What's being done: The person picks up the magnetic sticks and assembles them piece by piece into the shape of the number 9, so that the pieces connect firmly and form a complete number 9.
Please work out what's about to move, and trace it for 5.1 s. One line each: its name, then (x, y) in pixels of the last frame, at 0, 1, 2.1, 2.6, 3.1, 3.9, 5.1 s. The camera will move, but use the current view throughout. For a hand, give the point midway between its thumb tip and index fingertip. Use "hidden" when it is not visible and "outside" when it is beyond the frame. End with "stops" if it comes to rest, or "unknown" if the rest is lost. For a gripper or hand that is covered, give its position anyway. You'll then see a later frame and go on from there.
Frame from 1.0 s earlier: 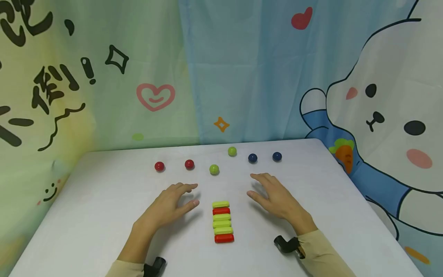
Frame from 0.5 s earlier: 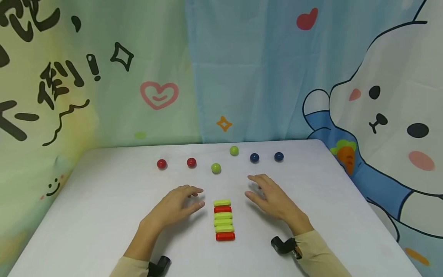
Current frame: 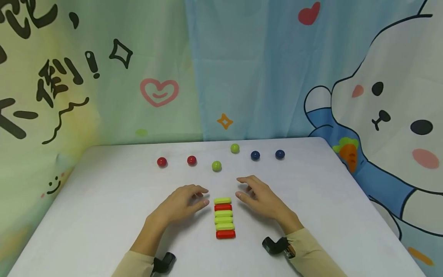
yellow-green magnetic stick: (223, 201) (223, 201) (223, 200) (223, 198) (222, 198) (223, 194) (223, 186)
left hand: (214, 197) (221, 198) (223, 199) (222, 197) (221, 197) (223, 193) (224, 185)
right hand: (242, 185) (239, 189) (233, 197) (232, 196) (230, 196) (231, 194) (231, 185)

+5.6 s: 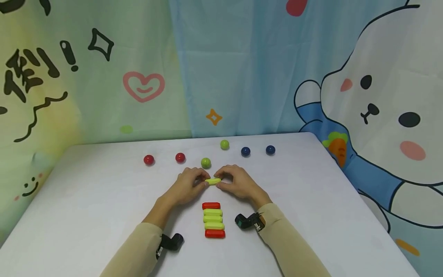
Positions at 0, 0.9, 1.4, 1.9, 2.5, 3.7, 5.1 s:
right hand: (221, 180) (221, 179) (221, 178) (221, 178) (222, 177) (238, 156) (242, 153)

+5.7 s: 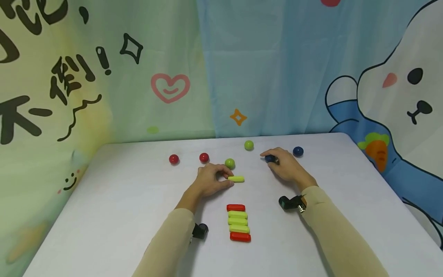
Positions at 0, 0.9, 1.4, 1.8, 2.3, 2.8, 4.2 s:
dark blue magnetic ball: (270, 158) (265, 162) (262, 166) (261, 170) (254, 174) (249, 176) (250, 178)
right hand: (269, 159) (264, 162) (263, 166) (262, 170) (257, 174) (253, 176) (255, 177)

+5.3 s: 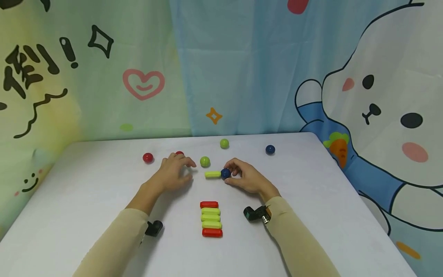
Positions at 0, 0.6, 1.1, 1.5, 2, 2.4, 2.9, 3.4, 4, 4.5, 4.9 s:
red magnetic ball: (179, 154) (179, 154) (180, 157) (179, 157) (179, 159) (179, 162) (181, 164) (185, 169) (194, 173) (199, 174) (200, 174)
left hand: (199, 170) (193, 161) (188, 158) (189, 157) (190, 159) (190, 161) (193, 164) (196, 169) (204, 172) (207, 173) (208, 173)

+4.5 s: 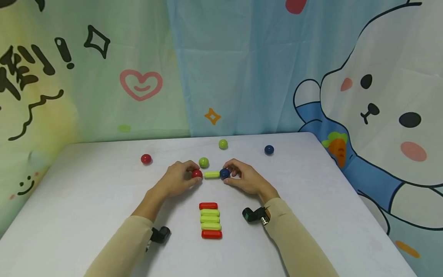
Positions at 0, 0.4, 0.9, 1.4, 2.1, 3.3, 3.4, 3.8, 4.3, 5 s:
left hand: (206, 174) (207, 174) (208, 172) (204, 170) (207, 179) (215, 198) (215, 199) stops

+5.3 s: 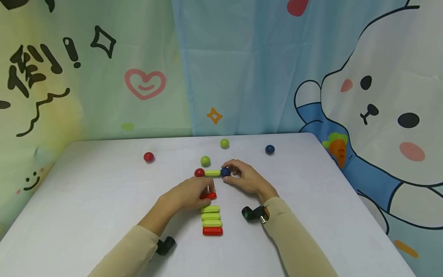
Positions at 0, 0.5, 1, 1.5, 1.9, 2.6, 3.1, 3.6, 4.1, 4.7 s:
red magnetic stick: (209, 196) (210, 193) (203, 189) (196, 185) (197, 183) stops
left hand: (218, 196) (218, 192) (211, 190) (202, 186) (202, 183) (207, 189) (207, 187) (206, 186) (206, 185) (203, 184)

